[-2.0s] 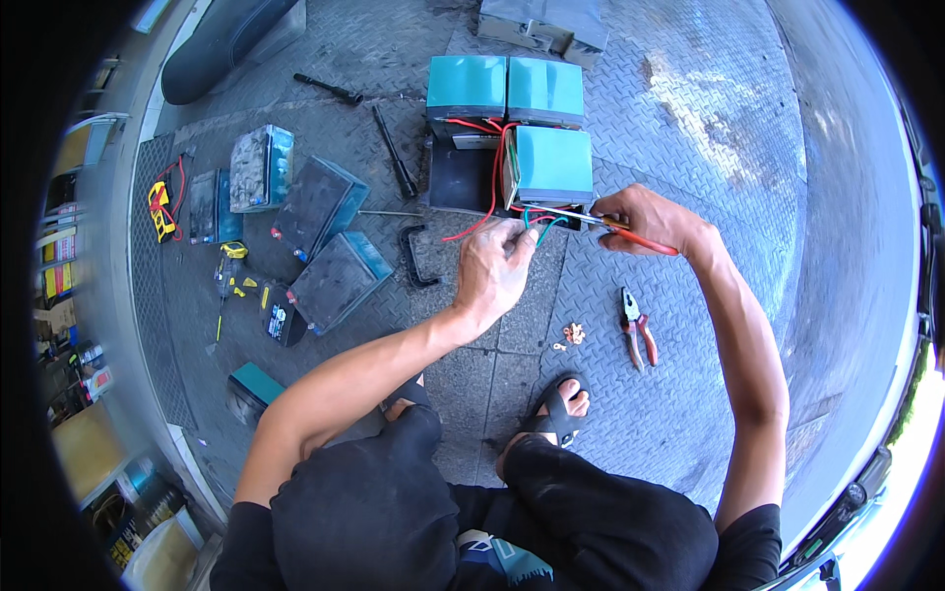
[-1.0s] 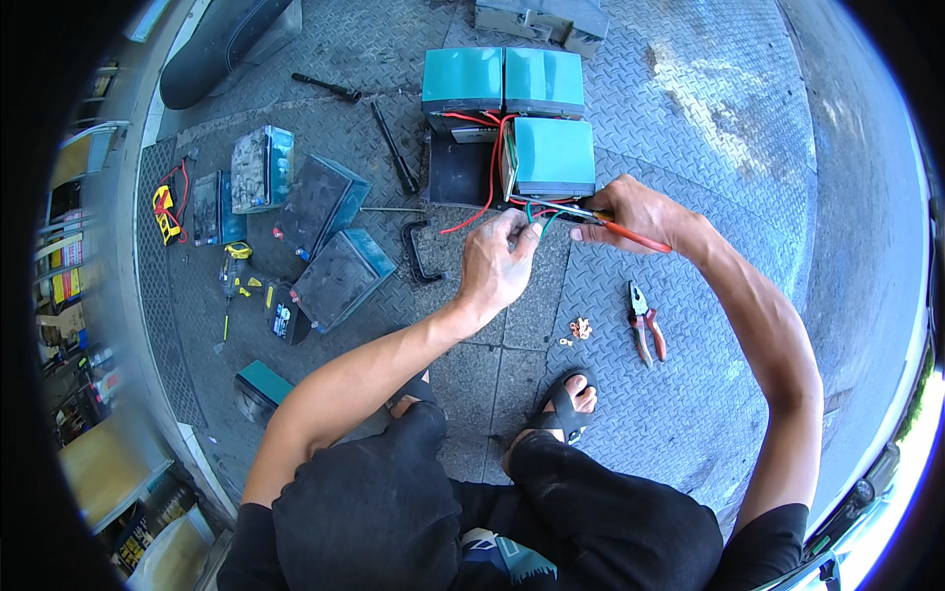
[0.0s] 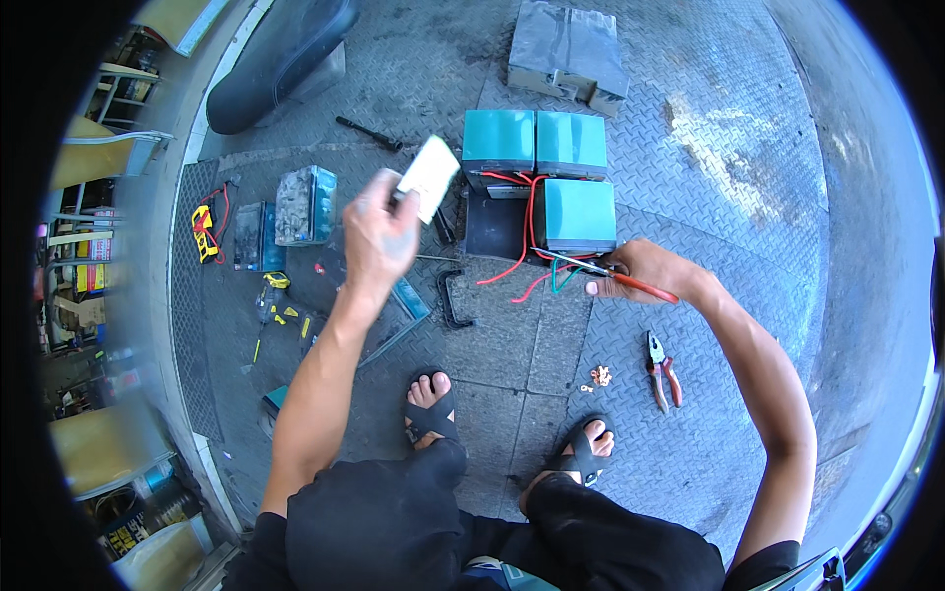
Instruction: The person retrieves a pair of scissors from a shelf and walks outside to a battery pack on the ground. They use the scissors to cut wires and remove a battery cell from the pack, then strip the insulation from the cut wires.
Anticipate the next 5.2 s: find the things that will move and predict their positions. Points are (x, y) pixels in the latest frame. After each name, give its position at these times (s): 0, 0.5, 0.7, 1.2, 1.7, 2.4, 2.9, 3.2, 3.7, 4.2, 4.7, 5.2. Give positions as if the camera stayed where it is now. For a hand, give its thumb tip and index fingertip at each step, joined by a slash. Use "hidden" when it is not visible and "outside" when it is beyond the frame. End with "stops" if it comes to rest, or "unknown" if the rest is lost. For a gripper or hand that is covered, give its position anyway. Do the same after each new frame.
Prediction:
red and yellow handled scissors: (611, 275) (610, 274) (601, 268) (625, 293) (660, 282) (641, 279) (642, 272) (640, 270) (655, 319) (643, 400) (645, 410) (640, 411)
green and white card packet: (428, 177) (410, 190) stops
green and red lead wires: (557, 276) (557, 276) (564, 270) (560, 273) (589, 263) (583, 266) (583, 270) (585, 270) (571, 272) (558, 272) stops
left hand: (419, 192)/(411, 194) (461, 223)/(449, 225) (561, 276)/(550, 282) (550, 281)/(538, 290) (572, 295)/(577, 266) (574, 285)/(570, 265) (575, 283)/(571, 275) (573, 285)/(570, 278) (555, 296)/(554, 280) (519, 297)/(521, 262) (478, 270)/(474, 252) (495, 185)/(505, 115)
right hand: (585, 291)/(610, 279) (586, 285)/(637, 285) (579, 282)/(633, 283) (606, 307)/(649, 295) (669, 292)/(667, 277) (633, 298)/(636, 283) (626, 294)/(633, 280) (617, 293)/(652, 281) (643, 334)/(667, 329) (631, 400)/(650, 405) (639, 429)/(657, 419) (638, 413)/(656, 410)

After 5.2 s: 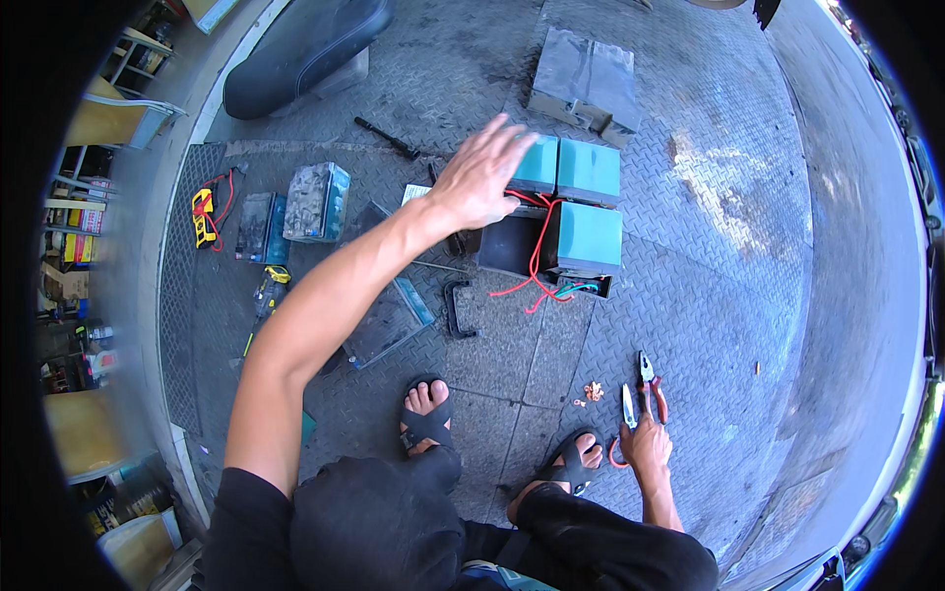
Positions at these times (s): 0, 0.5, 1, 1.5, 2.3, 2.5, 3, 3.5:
teal battery cell: (589, 238) (589, 238) (596, 231) (641, 377) (364, 424) (356, 441) (342, 439) (346, 443)
left hand: (512, 202)/(530, 138) (565, 203)/(583, 139) (571, 200)/(584, 140) (564, 283)/(576, 228) (361, 421)/(329, 389) (347, 435)/(326, 417) (334, 446)/(315, 430) (350, 438)/(310, 440)
right hand: (625, 428)/(642, 426) (571, 257)/(642, 221) (581, 237)/(662, 204) (631, 397)/(709, 334) (455, 414)/(460, 395) (489, 410)/(491, 403) (522, 394)/(523, 383) (667, 432)/(714, 331)

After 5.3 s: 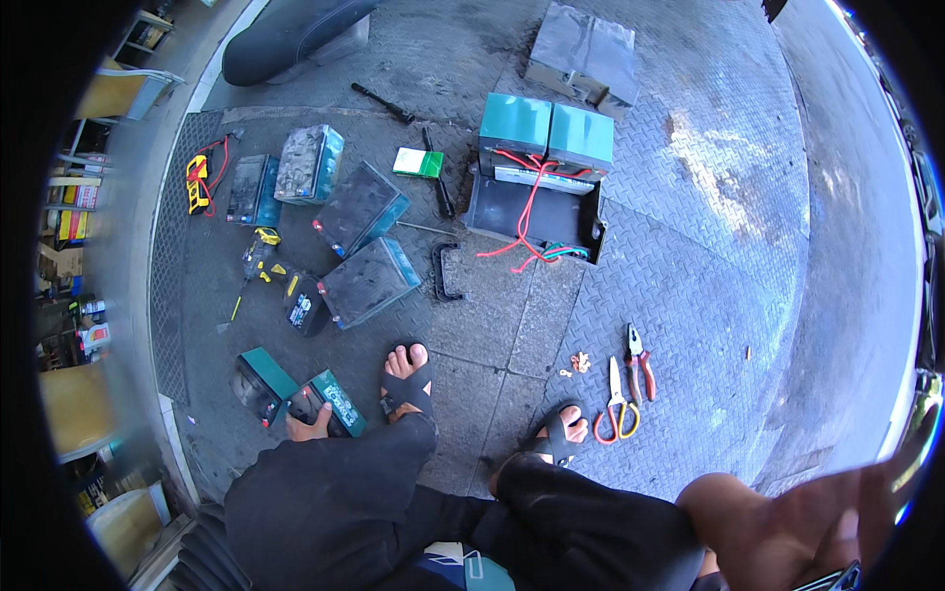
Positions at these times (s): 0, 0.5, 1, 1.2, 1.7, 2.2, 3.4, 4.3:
red and yellow handled scissors: (616, 403) (616, 403) (616, 403) (616, 403) (616, 403) (616, 403) (609, 400) (443, 125)
short red wire: (540, 170) (540, 170) (544, 170) (544, 171) (546, 171) (542, 181) (540, 192) (553, 190)
left hand: (323, 411)/(282, 406) (482, 192)/(490, 196) (518, 156)/(518, 165) (518, 156)/(518, 173) (512, 156)/(514, 167) (508, 158)/(509, 172) (507, 168)/(512, 171) (525, 177)/(532, 181)
right hand: (839, 472)/(914, 417) (630, 308)/(633, 285) (620, 350)/(624, 336) (624, 374)/(636, 365) (617, 422)/(639, 405) (632, 407)/(655, 382) (616, 431)/(634, 400) (549, 177)/(585, 150)

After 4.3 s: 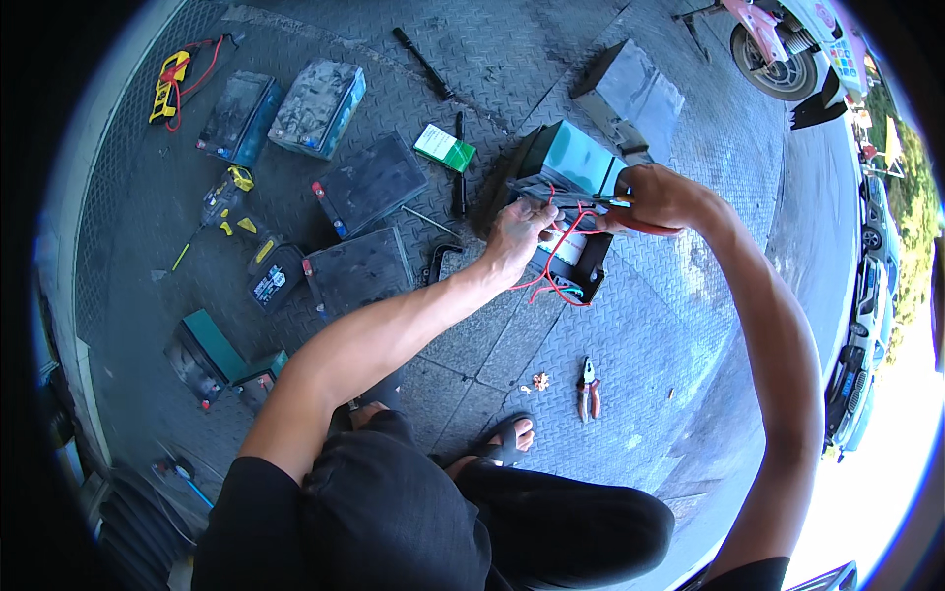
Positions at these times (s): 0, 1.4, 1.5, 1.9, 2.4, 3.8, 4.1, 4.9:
red and yellow handled scissors: (617, 208) (693, 280) (710, 308) (705, 276) (720, 288) (710, 290) (745, 354) (735, 393)
short red wire: (576, 229) (569, 231) (570, 233) (559, 245) (559, 221) (605, 247) (621, 261) (489, 365)
left hand: (554, 207)/(557, 211) (542, 222)/(545, 224) (540, 221)/(544, 223) (534, 232)/(529, 233) (597, 251)/(590, 233) (607, 256)/(595, 260) (639, 327)/(638, 318) (570, 206)/(563, 207)
right hand: (595, 229)/(625, 209) (659, 287)/(669, 292) (663, 306)/(674, 313) (640, 267)/(667, 274) (650, 282)/(676, 288) (625, 275)/(660, 283) (646, 331)/(668, 347) (621, 328)/(633, 325)

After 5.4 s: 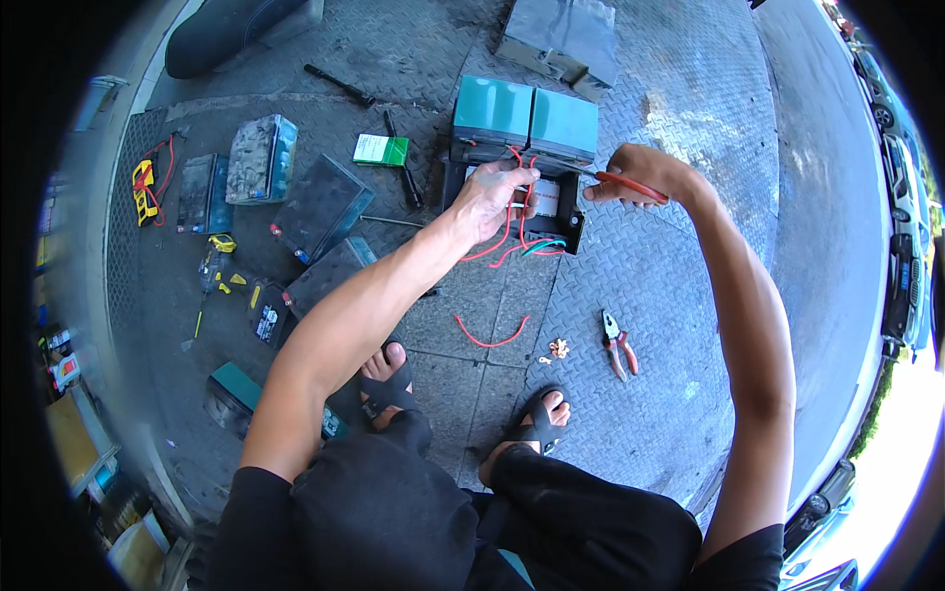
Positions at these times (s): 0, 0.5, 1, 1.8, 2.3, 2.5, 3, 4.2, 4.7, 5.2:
red and yellow handled scissors: (605, 177) (597, 164) (598, 162) (627, 181) (570, 144) (570, 148) (633, 228) (596, 366) stops
teal battery cell: (492, 115) (492, 115) (492, 115) (492, 115) (492, 115) (492, 115) (492, 115) (496, 120) (497, 133) (500, 138)
teal battery cell: (563, 127) (563, 127) (563, 127) (563, 127) (563, 127) (563, 127) (563, 127) (556, 130) (548, 136) (549, 148)
pair of long red wires: (515, 219) (524, 225) (523, 225) (515, 229) (501, 232) (500, 234) (481, 228) (442, 368) stops
left hand: (537, 174)/(531, 175) (544, 176)/(544, 180) (545, 176)/(542, 178) (534, 184)/(535, 188) (527, 190)/(529, 197) (529, 192)/(529, 200) (499, 225)/(508, 231) (474, 151)/(513, 71) (481, 165)/(511, 95) (485, 171)/(517, 99)
right hand: (581, 197)/(622, 200) (563, 186)/(610, 185) (563, 184)/(608, 188) (608, 205)/(639, 196) (542, 173)/(600, 163) (535, 173)/(588, 162) (618, 232)/(657, 242) (572, 159)/(584, 76) (556, 171)/(562, 105) (556, 183)/(560, 114)

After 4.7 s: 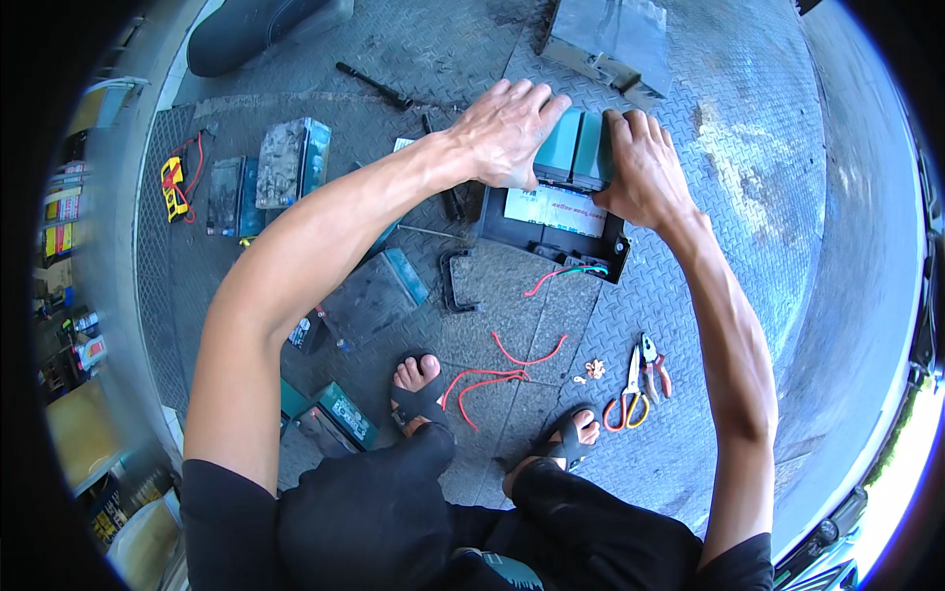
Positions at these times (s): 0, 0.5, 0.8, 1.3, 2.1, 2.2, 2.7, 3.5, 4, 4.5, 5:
teal battery cell: (543, 145) (547, 152) (547, 149) (559, 159) (318, 449) (294, 468) (328, 496) (301, 498) (306, 506) (315, 484) (290, 455)
teal battery cell: (598, 151) (598, 163) (597, 162) (609, 173) (352, 398) (312, 419) (317, 473) (309, 461) (289, 459) (248, 449) (248, 449)
left hand: (526, 178)/(559, 103) (529, 185)/(565, 109) (526, 179)/(564, 101) (526, 184)/(577, 108) (346, 478)/(274, 415) (326, 489)/(253, 450) (350, 502)/(306, 505) (284, 496)/(270, 488) (301, 474)/(258, 451) (308, 478)/(301, 505) (331, 450)/(317, 464)
right hand: (605, 189)/(614, 117) (604, 201)/(611, 127) (602, 197)/(612, 122) (618, 213)/(627, 129) (376, 430)/(284, 395) (322, 436)/(252, 428) (310, 480)/(289, 483) (323, 354)/(297, 348) (356, 345)/(333, 338) (366, 345)/(341, 337) (359, 402)/(343, 381)

